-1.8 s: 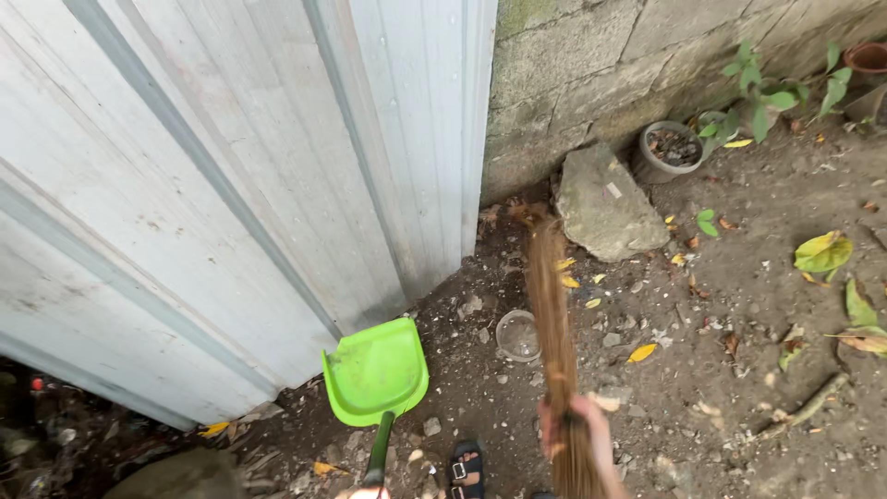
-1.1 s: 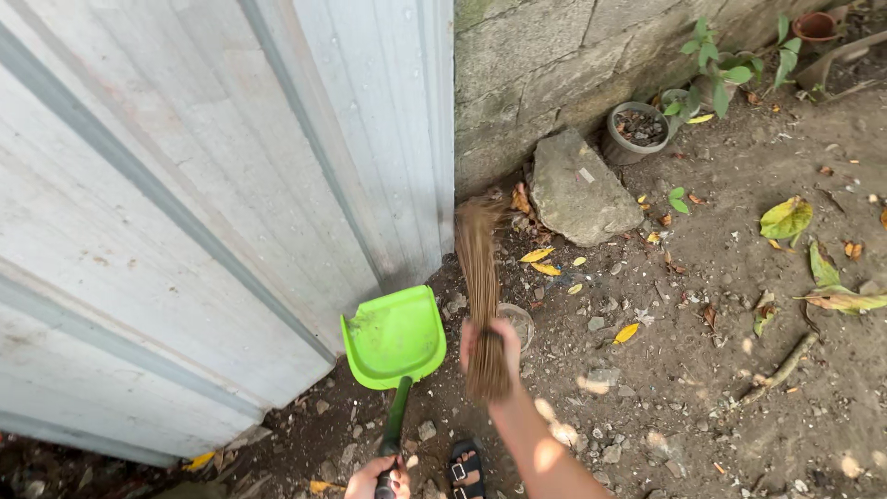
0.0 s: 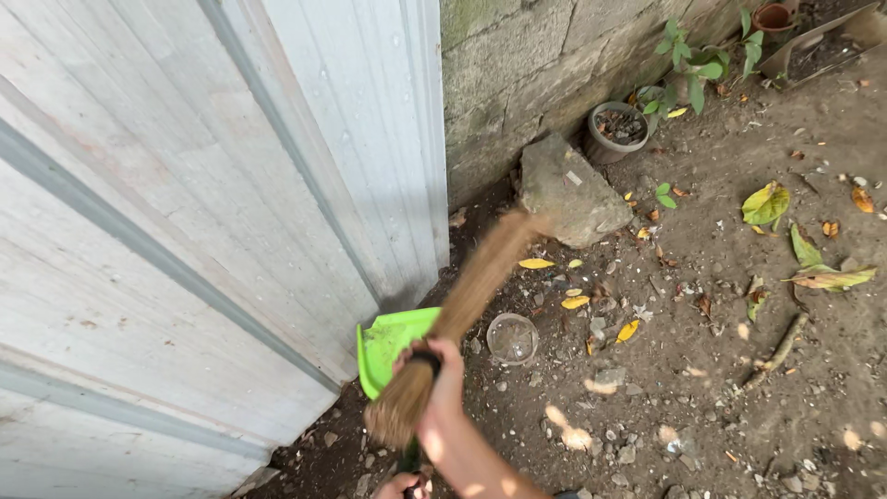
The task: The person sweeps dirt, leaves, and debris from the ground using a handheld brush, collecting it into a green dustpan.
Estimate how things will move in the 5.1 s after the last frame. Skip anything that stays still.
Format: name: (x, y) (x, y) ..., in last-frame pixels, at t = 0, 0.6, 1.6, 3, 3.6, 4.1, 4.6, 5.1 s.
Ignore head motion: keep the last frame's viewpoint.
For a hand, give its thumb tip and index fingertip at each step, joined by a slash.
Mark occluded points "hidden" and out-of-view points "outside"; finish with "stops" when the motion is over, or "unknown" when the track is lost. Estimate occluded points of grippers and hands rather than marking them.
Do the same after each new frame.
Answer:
green dustpan with dark handle: (388, 355) (448, 363) (430, 351) (491, 364) (469, 375) (507, 345) (496, 316) (490, 314)
brown stick broom: (460, 312) (436, 328) (513, 332) (451, 301) (623, 276) (616, 215) (604, 181) (614, 160)
orange dry leaf: hidden (515, 221) (620, 305) (696, 370) stops
left hand: (425, 468)/(433, 466) (447, 462)/(448, 463) (437, 469)/(436, 474) (483, 478)/(486, 480) (476, 494)/(474, 484) (522, 437)/(526, 445) (512, 377)/(513, 382) (502, 366)/(499, 372)
right hand: (432, 341)/(423, 342) (412, 363)/(400, 366) (474, 360)/(465, 362) (437, 349)/(432, 355) (744, 351)/(743, 322) (674, 212)/(645, 195) (668, 191)/(634, 177) (679, 158)/(626, 139)

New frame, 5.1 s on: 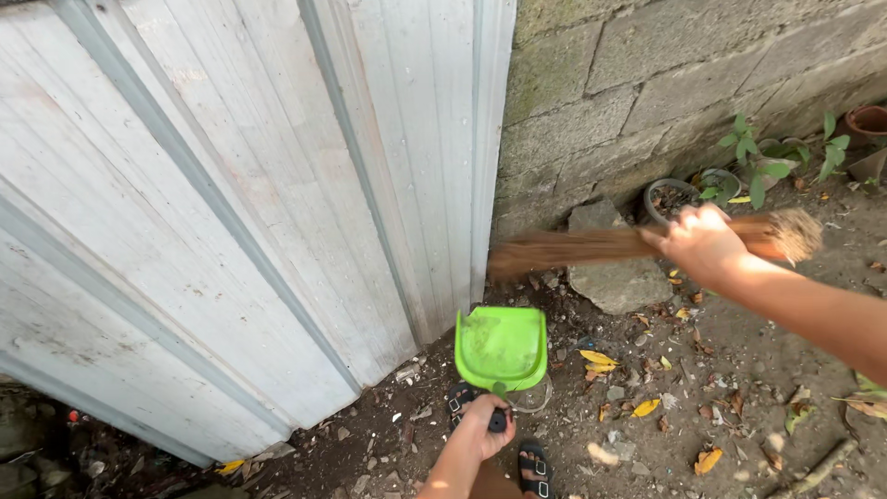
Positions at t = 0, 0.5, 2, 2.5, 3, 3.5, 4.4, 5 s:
green dustpan with dark handle: (500, 353) (513, 331) (487, 338) (482, 348) (490, 336) (482, 343) (477, 338) (483, 335)
brown stick broom: (631, 244) (587, 239) (594, 255) (656, 181) (591, 246) (639, 181) (617, 201) (630, 231)
left hand: (501, 402)/(497, 408) (514, 383)/(514, 390) (498, 381)/(500, 385) (503, 379)/(502, 379) (505, 389)/(507, 392) (507, 381)/(506, 383) (499, 377)/(500, 380) (504, 391)/(504, 393)
right hand: (688, 254)/(644, 228) (640, 245)/(617, 223) (632, 261)/(603, 233) (725, 158)/(666, 147) (634, 244)/(609, 223) (700, 170)/(655, 157) (677, 225)/(666, 183) (675, 225)/(638, 208)

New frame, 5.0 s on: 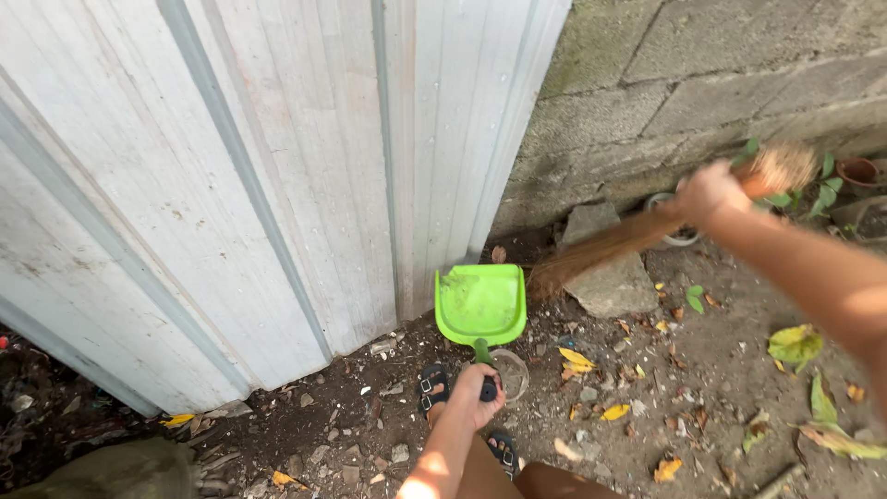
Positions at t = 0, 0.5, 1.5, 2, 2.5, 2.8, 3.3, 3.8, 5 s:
green dustpan with dark handle: (480, 310) (450, 328) (465, 309) (466, 307) (467, 314) (455, 298) (486, 326) (494, 307) (554, 329)
brown stick broom: (651, 225) (602, 198) (578, 237) (682, 246) (526, 307) (473, 317) (478, 298) (431, 256) (458, 299)
left hand: (494, 371)/(493, 373) (476, 376)/(476, 378) (477, 377)/(478, 380) (473, 369)/(473, 375) (447, 358)/(443, 364) (415, 355)/(410, 358) (428, 368)/(426, 369) (438, 386)/(439, 386) (463, 421)/(474, 405)
right hand: (701, 224)/(664, 203) (643, 196)/(617, 177) (644, 220)/(600, 209) (742, 292)/(754, 286) (541, 332)/(520, 341) (451, 339)/(420, 339) (446, 298)/(431, 293) (425, 262)/(399, 264) (433, 279)/(423, 278)

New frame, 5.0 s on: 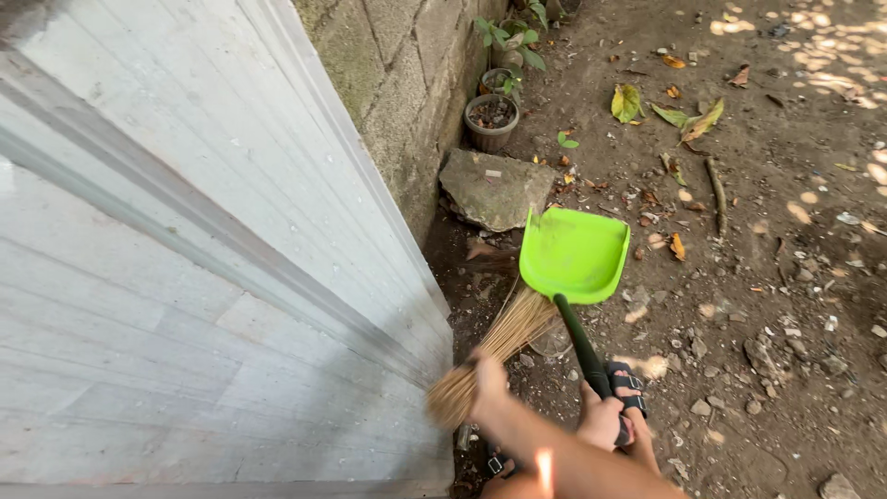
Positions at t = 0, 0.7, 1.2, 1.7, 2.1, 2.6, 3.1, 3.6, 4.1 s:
green dustpan with dark handle: (571, 263) (660, 325) (587, 332) (485, 235) (514, 177) (578, 148) (613, 87) (587, 52) (567, 17)
brown stick broom: (506, 337) (514, 342) (626, 262) (644, 309) (719, 296) (751, 262) (727, 235) (688, 205) (711, 123)
left hand: (618, 400)/(603, 378) (659, 459)/(650, 422) (599, 441)/(587, 414) (501, 339)/(494, 336) (508, 279)/(508, 283) (553, 244)/(553, 248) (604, 176)/(608, 182) (583, 131)/(587, 135) (565, 107)/(568, 112)
right hand: (471, 350)/(462, 360) (464, 391)/(476, 395) (606, 278)/(601, 282) (688, 357)/(684, 352) (744, 371)/(755, 334) (766, 307)/(773, 288) (764, 263)/(745, 251) (723, 212)/(713, 227) (718, 161)/(710, 152)

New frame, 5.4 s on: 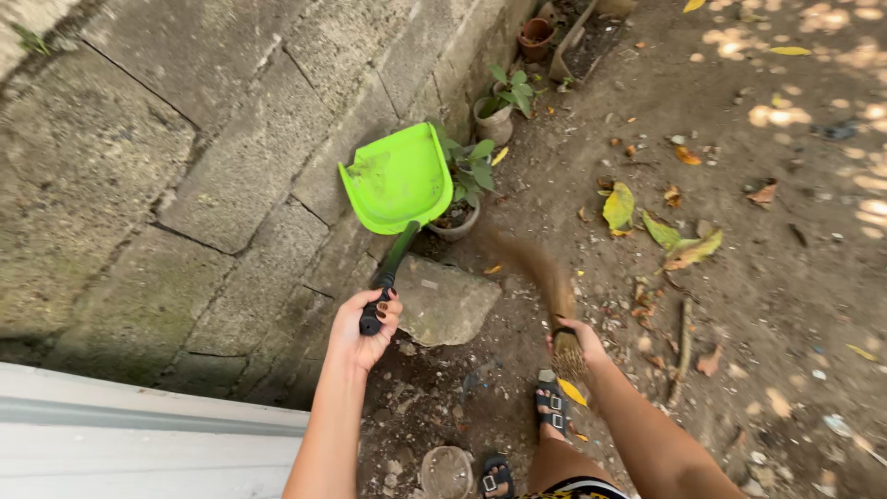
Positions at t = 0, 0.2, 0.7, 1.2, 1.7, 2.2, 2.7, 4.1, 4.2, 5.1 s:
green dustpan with dark handle: (399, 187) (399, 181) (390, 193) (395, 224) (410, 222) (430, 227) (438, 241) (470, 135) (471, 131) (463, 87)
brown stick broom: (554, 291) (556, 303) (566, 284) (594, 313) (553, 312) (540, 350) (553, 370) (563, 263) (536, 268) (530, 186)
broad yellow-green leaf: (618, 207) (618, 207) (618, 207) (618, 207) (618, 207) (618, 207) (618, 207) (667, 155) (658, 178) (658, 178)
left hand: (377, 291)/(387, 293) (377, 291)/(388, 294) (362, 302)/(373, 305) (368, 324)/(378, 328) (376, 329)/(383, 335) (401, 316)/(406, 322) (405, 324)/(412, 330) (438, 215)/(445, 221) (439, 204)/(445, 210) (421, 157)/(426, 164)
right hand: (552, 317)/(544, 329) (541, 356)/(549, 336) (553, 318)/(552, 318) (598, 365)/(607, 342) (569, 361)/(575, 328) (565, 397)/(558, 400) (593, 414)/(590, 404) (561, 314)/(552, 310) (551, 304)/(540, 306) (511, 227)/(519, 215)

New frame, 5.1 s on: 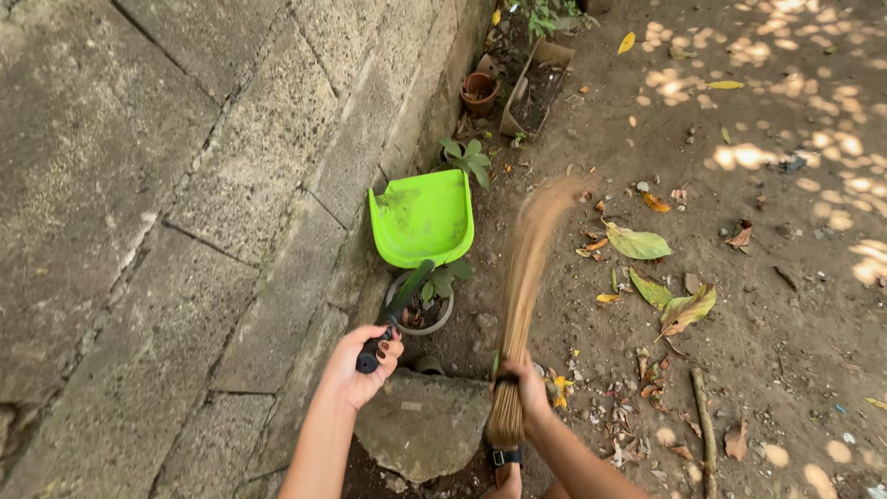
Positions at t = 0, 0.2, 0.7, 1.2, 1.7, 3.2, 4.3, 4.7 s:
green dustpan with dark handle: (423, 226) (420, 220) (422, 212) (421, 204) (423, 206) (450, 203) (534, 283) (570, 305)
brown stick broom: (518, 312) (493, 310) (492, 308) (495, 306) (512, 317) (631, 295) outside (735, 479)
left hand: (383, 327)/(390, 333) (369, 325)/(378, 330) (373, 314)/(382, 319) (374, 305)/(383, 310) (374, 307)/(383, 313) (391, 308)/(399, 313) (477, 389)/(485, 390) (497, 401)/(505, 406)
right hand: (506, 371)/(511, 347) (510, 334)/(502, 342) (516, 326)/(501, 332) (521, 343)/(501, 347) (527, 373)/(516, 370) (609, 329)/(611, 324) outside outside

